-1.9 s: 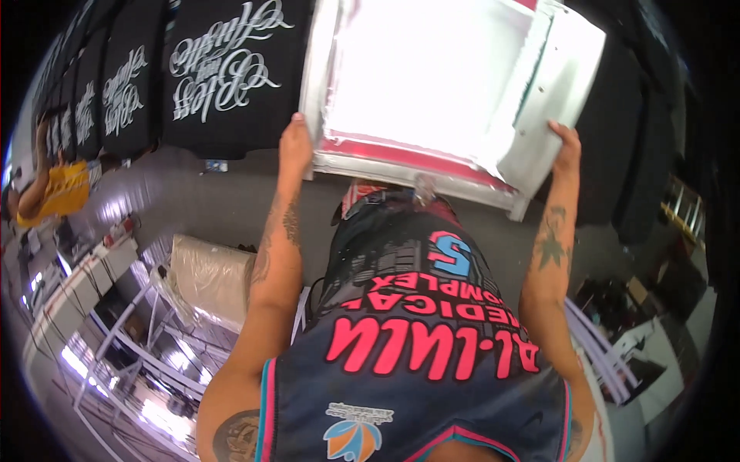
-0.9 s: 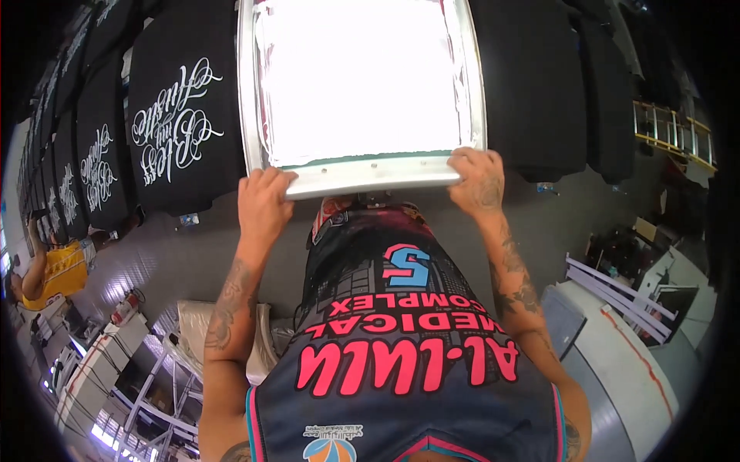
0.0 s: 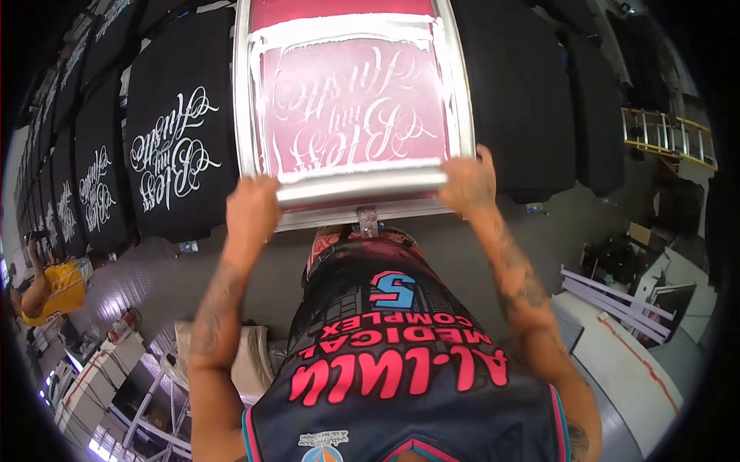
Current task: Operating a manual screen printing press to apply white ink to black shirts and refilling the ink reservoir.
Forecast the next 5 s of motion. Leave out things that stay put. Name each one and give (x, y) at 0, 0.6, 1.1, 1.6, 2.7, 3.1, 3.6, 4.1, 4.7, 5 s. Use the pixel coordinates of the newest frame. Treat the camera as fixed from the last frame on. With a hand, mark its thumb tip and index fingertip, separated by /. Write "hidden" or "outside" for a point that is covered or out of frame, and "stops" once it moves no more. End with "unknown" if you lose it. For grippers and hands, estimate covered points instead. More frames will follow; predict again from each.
metal squeegee with green blade: (361, 185) (345, 76) (362, 205) (352, 113) (336, 10) (347, 47) (365, 186) (349, 71) (359, 208) (354, 158)
left hand: (273, 194)/(276, 181) (264, 89)/(264, 84) (277, 214)/(280, 205) (271, 130)/(270, 121) (372, 237)/(369, 246) (376, 228)/(375, 242) (383, 224)/(377, 236) (270, 139)/(262, 115) (277, 232)/(282, 216) (271, 173)/(273, 162)
right hand: (445, 172)/(443, 163) (425, 74)/(427, 70) (443, 191)/(442, 184) (434, 113)/(434, 106) (364, 12)/outside (375, 48)/(365, 35) (404, 184)/(391, 170) (377, 72)/(367, 64) (442, 203)/(438, 191) (441, 156)/(436, 146)

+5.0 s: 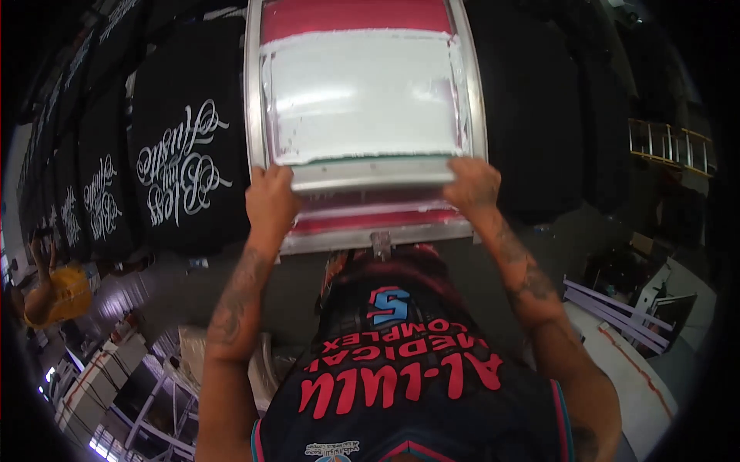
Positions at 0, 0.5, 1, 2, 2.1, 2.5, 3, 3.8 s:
metal squeegee with green blade: (370, 177) (371, 137) (380, 221) (358, 25) (360, 29) (351, 25) (379, 203) (480, 122)
left hand: (284, 188)/(286, 177) (281, 146)/(275, 132) (297, 226)/(298, 219) (322, 164)/(318, 167) (360, 256)/(360, 276) (382, 259)/(382, 270) (387, 249)/(385, 262) (254, 207)/(263, 214)
right hand: (456, 177)/(452, 166) (450, 138)/(458, 126) (457, 217)/(456, 209) (396, 33)/(393, 16) (391, 31)/(390, 15) (393, 31)/(376, 14) (423, 195)/(407, 185) (488, 145)/(480, 134)

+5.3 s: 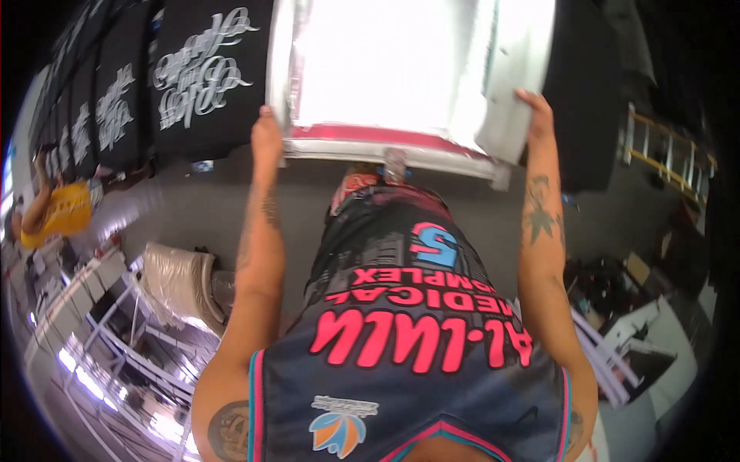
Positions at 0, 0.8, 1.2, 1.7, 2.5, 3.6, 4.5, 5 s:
metal squeegee with green blade: (515, 64) (392, 47) (399, 150) (412, 32) (402, 149) (403, 152) outside outside
left hand: (266, 105)/(276, 123) (316, 56)/(315, 35) (301, 156)/(314, 135) (318, 28)/(321, 21) (310, 144)/(315, 132) (312, 146)/(318, 134) outside (392, 180)/(390, 192)
right hand: (517, 87)/(507, 80) (456, 70)/(444, 51) (482, 169)/(483, 156) (498, 56)/(498, 50) (483, 165)/(483, 153) (485, 170)/(485, 160) outside outside

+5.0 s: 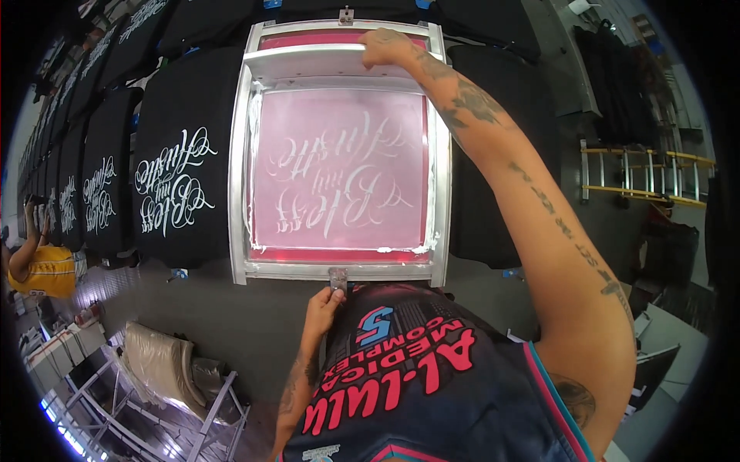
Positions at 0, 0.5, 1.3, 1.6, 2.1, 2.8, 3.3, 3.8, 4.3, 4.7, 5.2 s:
metal squeegee with green blade: (338, 62) (350, 135) (349, 103) (339, 186) (337, 263) (342, 177) (339, 265) (343, 74) (349, 68) (336, 61) (350, 138)
left hand: (339, 289)/(341, 298) (353, 282)/(350, 292) (289, 238)/(286, 232) (259, 197)/(265, 182) (263, 275)/(269, 261) (261, 183)/(256, 171) (267, 263)/(269, 255) (268, 85)/(268, 73) (282, 140)/(277, 125) (347, 296)/(341, 309) (355, 289)/(352, 300)
right hand: (369, 67)/(363, 49) (382, 136)/(371, 122) (384, 109)/(375, 100) (381, 195)/(377, 182) (416, 268)/(412, 258) (418, 178)/(421, 165) (415, 269)/(413, 257) (411, 86)/(412, 70) (389, 81)/(389, 70) (377, 69)/(374, 54) (381, 144)/(372, 128)

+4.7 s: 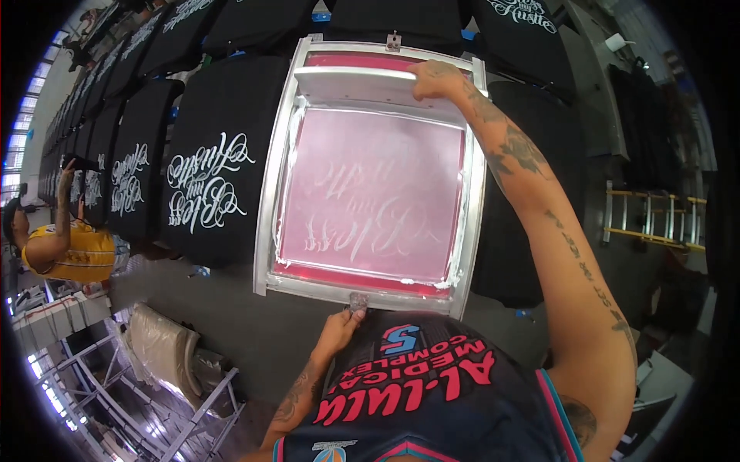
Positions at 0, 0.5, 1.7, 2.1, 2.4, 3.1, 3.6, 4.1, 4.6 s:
aluminum printing screen with pink mesh: (376, 171) (384, 178) (414, 193) (534, 219) (541, 217) (539, 218) (554, 220) stops
metal squeegee with green blade: (384, 85) (389, 164) (504, 213) (586, 236) (587, 219) (592, 219) (539, 186) (558, 158) (550, 236)
left hand: (364, 314)/(357, 325) (373, 309)/(368, 319) (281, 249)/(288, 256) (428, 269)/(421, 277) (435, 254)/(425, 262) (424, 258)/(420, 263) (487, 208)/(499, 175) (503, 146)/(511, 135) (497, 212)/(506, 202)
right hand: (423, 98)/(421, 82) (419, 174)/(412, 156) (514, 235)/(508, 225) (591, 253)/(584, 245) (594, 234)/(587, 225) (598, 232)/(593, 216) (562, 193)/(556, 181) (594, 173)/(593, 163) (584, 255)/(582, 245)

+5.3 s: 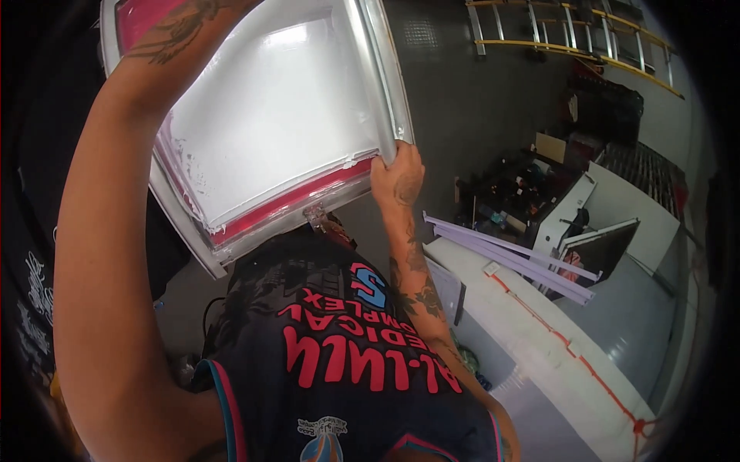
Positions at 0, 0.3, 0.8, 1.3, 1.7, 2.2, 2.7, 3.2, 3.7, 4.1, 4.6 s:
metal squeegee with green blade: (372, 64) (352, 72) (274, 115) (171, 141) (226, 91) (259, 87) (314, 209) (264, 88) (306, 199) (295, 178) (241, 31)
left hand: outside outside (162, 212)/(159, 183) (235, 232)/(209, 227) (234, 206)/(210, 181) (173, 155)/(172, 122) (231, 266)/(231, 243) (168, 141)/(165, 125) (215, 245)/(214, 232) (210, 225)/(207, 212) (147, 104)/(136, 95)
right hand: (382, 157)/(394, 144) (362, 163)/(374, 149) (388, 65)/(375, 51) (150, 38)/(130, 55) outside (361, 78)/(359, 62) (401, 177)/(390, 165) (364, 68)/(358, 52) (394, 152)/(382, 137) (384, 151)/(380, 141) (341, 26)/(343, 8)

